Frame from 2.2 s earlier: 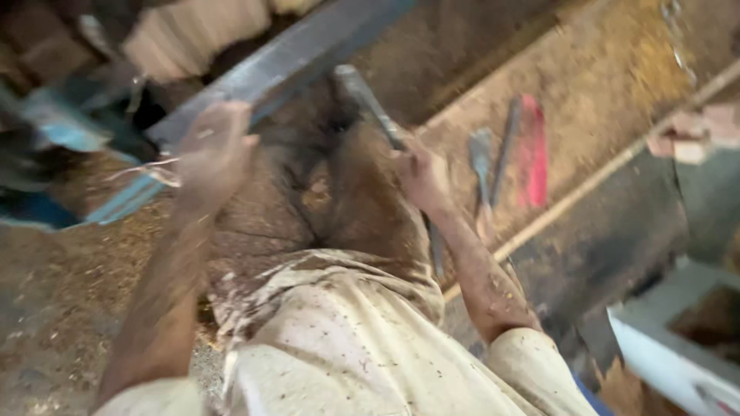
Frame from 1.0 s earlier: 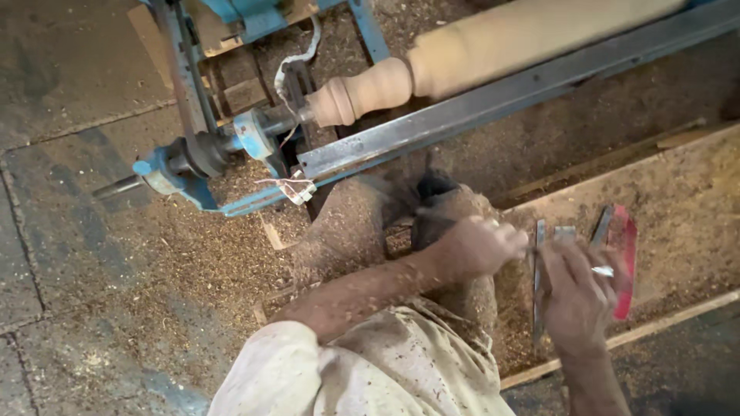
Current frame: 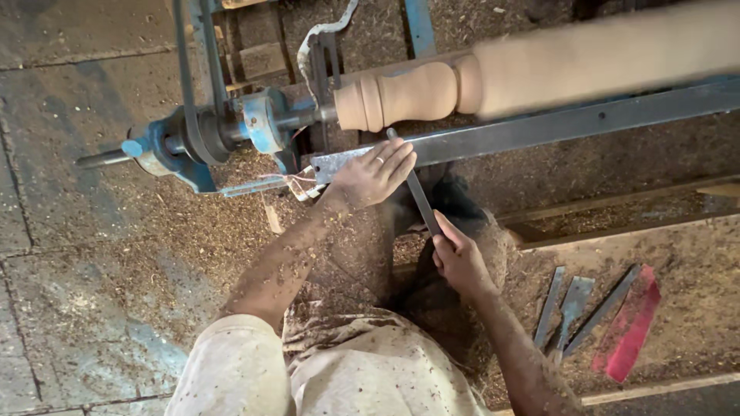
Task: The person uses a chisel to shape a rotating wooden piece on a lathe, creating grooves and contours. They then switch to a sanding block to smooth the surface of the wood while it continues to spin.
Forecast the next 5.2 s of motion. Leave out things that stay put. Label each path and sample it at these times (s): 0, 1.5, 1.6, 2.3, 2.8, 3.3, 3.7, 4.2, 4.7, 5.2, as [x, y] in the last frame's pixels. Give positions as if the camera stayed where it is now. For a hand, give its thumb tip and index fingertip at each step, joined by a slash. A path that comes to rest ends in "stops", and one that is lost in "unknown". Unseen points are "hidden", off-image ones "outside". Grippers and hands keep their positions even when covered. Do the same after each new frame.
long flat steel turning chisel: [427, 213] [423, 212] [423, 211] [420, 213] [416, 217] [414, 216] [406, 217] [427, 215] [429, 210] [412, 218]
right hand: [434, 239]/[432, 212] [427, 236]/[426, 210] [426, 235]/[424, 210] [423, 236]/[423, 211] [418, 238]/[418, 213] [414, 238]/[415, 215] [403, 239]/[408, 216] [428, 230]/[425, 206] [436, 229]/[435, 203] [411, 234]/[411, 211]

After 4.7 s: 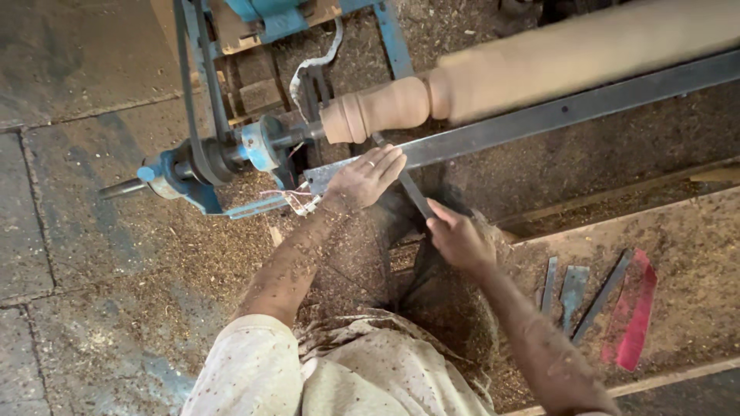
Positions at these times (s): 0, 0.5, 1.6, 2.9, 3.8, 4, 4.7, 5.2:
long flat steel turning chisel: [422, 205] [407, 214] [422, 203] [432, 199] [411, 209] [413, 207] [421, 200] [412, 208]
right hand: [430, 222]/[427, 199] [407, 230]/[406, 209] [427, 222]/[422, 201] [444, 219]/[436, 200] [413, 232]/[417, 209] [416, 230]/[417, 206] [427, 221]/[424, 199] [415, 226]/[414, 206]

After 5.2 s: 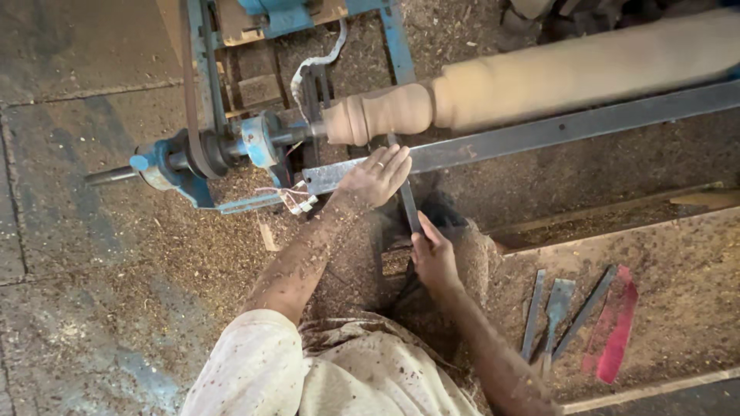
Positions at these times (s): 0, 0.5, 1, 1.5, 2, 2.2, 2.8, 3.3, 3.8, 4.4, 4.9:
long flat steel turning chisel: [412, 214] [404, 217] [416, 212] [421, 209] [427, 207] [430, 204] [407, 214] [416, 211] [424, 205] [435, 200] [441, 193]
right hand: [413, 233]/[413, 212] [400, 240]/[408, 218] [418, 232]/[419, 209] [426, 229]/[424, 207] [433, 225]/[430, 201] [438, 222]/[432, 199] [405, 239]/[411, 216] [420, 233]/[418, 210] [432, 230]/[429, 205] [446, 220]/[438, 197] [452, 210]/[445, 189]

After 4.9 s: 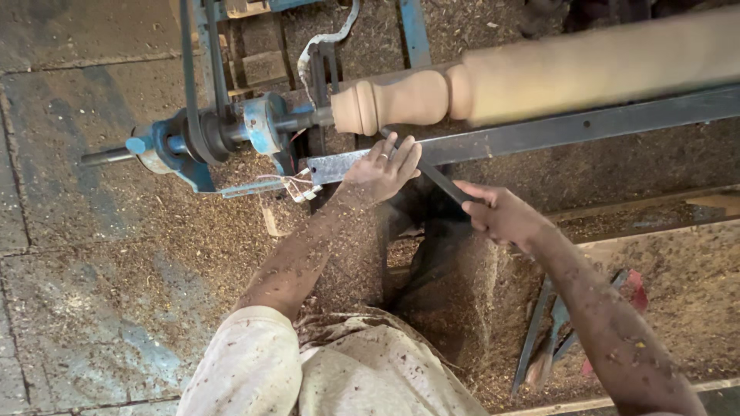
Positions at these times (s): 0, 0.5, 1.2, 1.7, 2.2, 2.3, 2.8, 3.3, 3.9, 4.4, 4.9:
long flat steel turning chisel: [451, 190] [426, 214] [424, 209] [429, 205] [436, 202] [437, 202] [442, 198] [444, 197] [448, 187] [448, 192] [424, 209]
left hand: [419, 174]/[416, 144] [419, 178]/[439, 159] [420, 173]/[429, 156] [422, 167]/[426, 150] [430, 169]/[426, 148] [430, 169]/[426, 148] [428, 166]/[425, 146] [422, 166]/[424, 145] [419, 160]/[421, 140] [420, 164]/[427, 144] [422, 171]/[431, 154]
right hand: [462, 209]/[455, 185] [418, 243]/[426, 217] [418, 240]/[427, 214] [430, 237]/[434, 209] [440, 232]/[442, 204] [442, 232]/[442, 204] [449, 230]/[446, 201] [453, 227]/[449, 199] [465, 214]/[456, 185] [464, 220]/[458, 194] [416, 238]/[426, 212]

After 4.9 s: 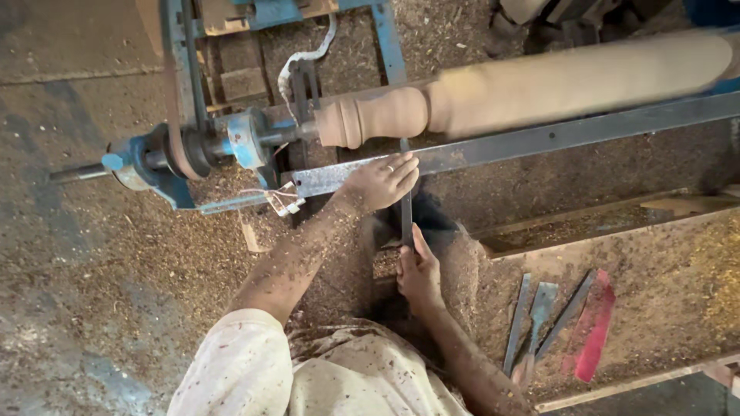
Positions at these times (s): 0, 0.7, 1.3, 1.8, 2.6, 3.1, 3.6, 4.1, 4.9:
long flat steel turning chisel: [407, 221] [417, 212] [420, 211] [423, 209] [444, 227] [421, 236] [372, 232] [371, 227] [375, 226]
left hand: [404, 184]/[413, 168] [412, 182]/[407, 162] [412, 183]/[404, 161] [407, 181]/[404, 161] [406, 114]/[407, 88] [400, 155]/[414, 126] [354, 199]/[370, 179] [358, 192]/[371, 172] [355, 191]/[369, 170]
right hand: [401, 250]/[409, 224] [422, 243]/[421, 217] [427, 239]/[423, 212] [434, 238]/[429, 211] [450, 256]/[448, 231] [421, 263]/[423, 235] [373, 261]/[378, 234] [372, 256]/[377, 230] [376, 254]/[377, 228]

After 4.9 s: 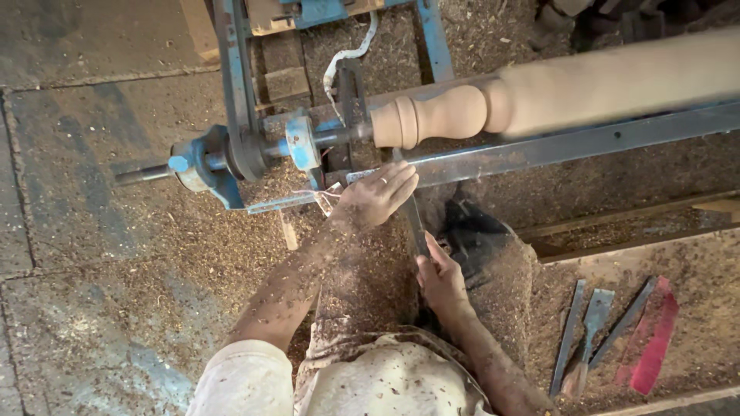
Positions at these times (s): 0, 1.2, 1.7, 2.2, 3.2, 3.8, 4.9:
long flat steel turning chisel: [419, 231] [421, 229] [424, 226] [428, 223] [407, 232] [418, 227] [431, 222]
right hand: [418, 260]/[418, 233] [424, 256]/[420, 229] [429, 252]/[424, 226] [434, 245]/[430, 220] [405, 260]/[410, 233] [420, 255]/[417, 228] [436, 241]/[430, 213]

